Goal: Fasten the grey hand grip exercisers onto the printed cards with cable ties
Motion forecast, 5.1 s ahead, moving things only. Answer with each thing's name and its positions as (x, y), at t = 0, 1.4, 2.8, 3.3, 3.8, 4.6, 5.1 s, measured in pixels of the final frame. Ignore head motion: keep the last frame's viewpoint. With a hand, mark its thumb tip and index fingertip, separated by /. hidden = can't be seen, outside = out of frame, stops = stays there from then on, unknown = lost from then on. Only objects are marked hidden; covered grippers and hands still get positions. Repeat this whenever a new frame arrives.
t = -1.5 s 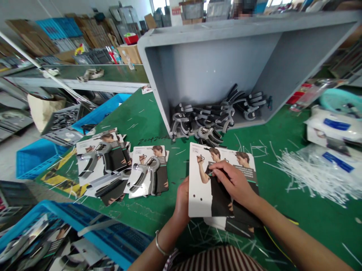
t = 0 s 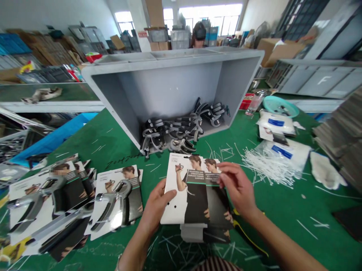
printed backing card: (186, 188) (191, 197) (189, 199) (189, 200) (187, 200) (206, 200) (191, 182)
grey hand grip exerciser: (181, 145) (181, 145) (181, 145) (181, 145) (181, 145) (179, 146) (205, 136)
white cable tie: (223, 172) (199, 166) (179, 178) (177, 183) (176, 183) (209, 219) (186, 201)
left hand: (179, 190)/(179, 179) (171, 186)/(173, 181) (170, 202)/(175, 200) (177, 195)/(177, 192) (162, 186)/(163, 181) (187, 214)/(184, 197) (167, 188)/(168, 178)
right hand: (224, 174)/(220, 171) (193, 168)/(190, 166) (179, 178)/(176, 179) (180, 181)/(173, 185) (176, 183)/(176, 186) (176, 149)/(178, 145) (212, 133)/(211, 142)

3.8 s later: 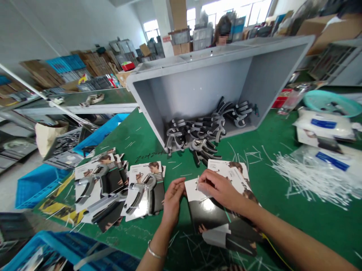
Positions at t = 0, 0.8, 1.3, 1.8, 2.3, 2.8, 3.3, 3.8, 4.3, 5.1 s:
printed backing card: (210, 202) (230, 205) (215, 184) (228, 202) stops
grey hand grip exerciser: (201, 148) (200, 147) (232, 137) (233, 191) (235, 212) (236, 211) (234, 205) (234, 203) (237, 205) (232, 212)
white cable tie: (199, 183) (234, 226) (209, 202) hidden hidden hidden hidden hidden hidden (229, 219)
left hand: (186, 184)/(186, 179) (210, 215)/(205, 198) (191, 187)/(191, 176) (207, 198)/(206, 175) (219, 198)/(225, 191) (234, 196)/(237, 196) (232, 192)/(236, 192) (232, 192)/(235, 193) (232, 194)/(233, 197) (215, 231)/(212, 218)
right hand: (199, 183)/(200, 186) (197, 149)/(199, 145) (241, 135)/(239, 144) (248, 180)/(239, 203) (252, 222)/(245, 212) (236, 204)/(235, 206) (232, 202)/(230, 208) (231, 202)/(231, 210) (233, 196)/(229, 190) (232, 242)/(233, 243)

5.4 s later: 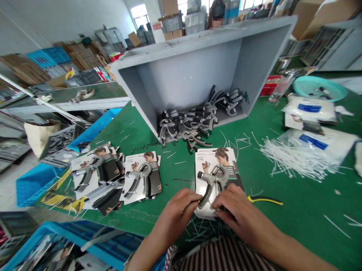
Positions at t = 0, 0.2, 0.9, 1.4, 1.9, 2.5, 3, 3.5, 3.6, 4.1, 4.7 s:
printed backing card: (217, 181) (217, 181) (217, 181) (217, 181) (217, 181) (217, 181) (219, 180) (201, 178) (208, 172) (218, 175) (213, 179)
grey hand grip exerciser: (214, 184) (214, 184) (214, 184) (214, 184) (214, 184) (214, 184) (220, 181) (202, 179) (210, 176) (216, 180) (214, 181)
yellow and black cutting pliers: (261, 202) (261, 202) (261, 202) (261, 202) (261, 202) (261, 202) (260, 214) (289, 203) (276, 211) (246, 203) (231, 199)
left hand: (198, 205)/(205, 200) (201, 203)/(206, 201) (210, 199)/(213, 199) (211, 201)/(214, 201) (210, 209)/(213, 214) (204, 200)/(205, 190) (208, 189)/(196, 166) (195, 182)/(187, 166) (201, 181)/(193, 163) (211, 188)/(207, 161) (204, 178)/(199, 163)
right hand: (217, 211)/(216, 214) (217, 212)/(214, 211) (220, 200)/(223, 206) (218, 200)/(223, 206) (213, 207)/(214, 206) (211, 197)/(211, 203) (258, 223)/(263, 195) (289, 213)/(276, 212) (279, 223)/(261, 218) (251, 210)/(245, 216) (231, 207)/(234, 209)

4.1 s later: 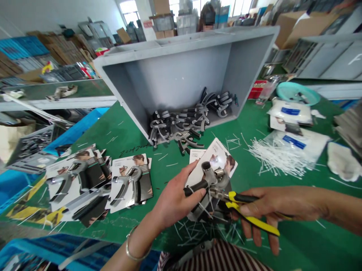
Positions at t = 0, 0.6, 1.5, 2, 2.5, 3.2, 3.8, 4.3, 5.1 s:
printed backing card: (210, 177) (206, 181) (194, 162) (141, 163) (113, 181) stops
printed backing card: (197, 157) (197, 157) (197, 157) (197, 157) (197, 157) (197, 157) (197, 157) (199, 170) (191, 189)
grey hand grip exerciser: (208, 183) (207, 184) (194, 164) (143, 164) (111, 181) stops
yellow and black cutting pliers: (238, 205) (221, 199) (201, 202) (226, 205) (245, 208) stops
white cable tie: hidden hidden hidden hidden hidden (238, 142) (216, 164) (223, 158) (205, 180)
left hand: (203, 191)/(199, 163) (196, 180)/(192, 165) (184, 173)/(182, 163) (134, 176)/(123, 165) (159, 178)/(156, 166) (192, 173)/(190, 161) (203, 173)/(207, 171) (187, 168)/(186, 164) (185, 189)/(184, 181)
right hand: (242, 211)/(236, 217) (223, 209)/(226, 210) (205, 206)/(196, 221) unknown

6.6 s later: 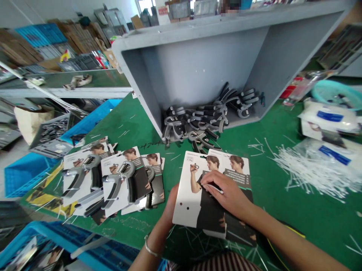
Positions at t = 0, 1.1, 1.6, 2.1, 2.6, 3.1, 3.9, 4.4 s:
printed backing card: hidden (206, 193) (210, 192) (210, 192) (210, 192) (206, 190) (219, 190) (220, 192)
right hand: (206, 184)/(204, 187) (211, 183)/(206, 183) (217, 179)/(214, 179) (217, 181)/(213, 181) (216, 182)/(213, 183) (212, 196)/(207, 193) (252, 168)/(249, 167) (245, 163)/(245, 163)

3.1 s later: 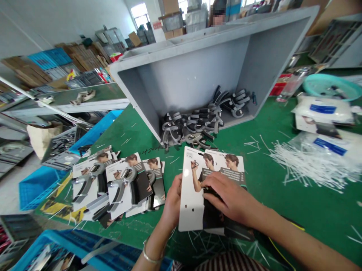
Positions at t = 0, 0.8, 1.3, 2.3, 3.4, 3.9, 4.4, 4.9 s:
printed backing card: (201, 188) (215, 188) (216, 190) (218, 196) (219, 198) (217, 199) (215, 201) (216, 203)
white cable tie: hidden hidden hidden (217, 144) (199, 170) (198, 175) (197, 178) (196, 180)
right hand: (205, 193)/(201, 190) (246, 165)/(244, 164) (241, 161)/(241, 161) (214, 154)/(215, 157) (196, 175)/(198, 178) (198, 172)/(199, 175) (197, 180)/(196, 182) (201, 179)/(195, 183)

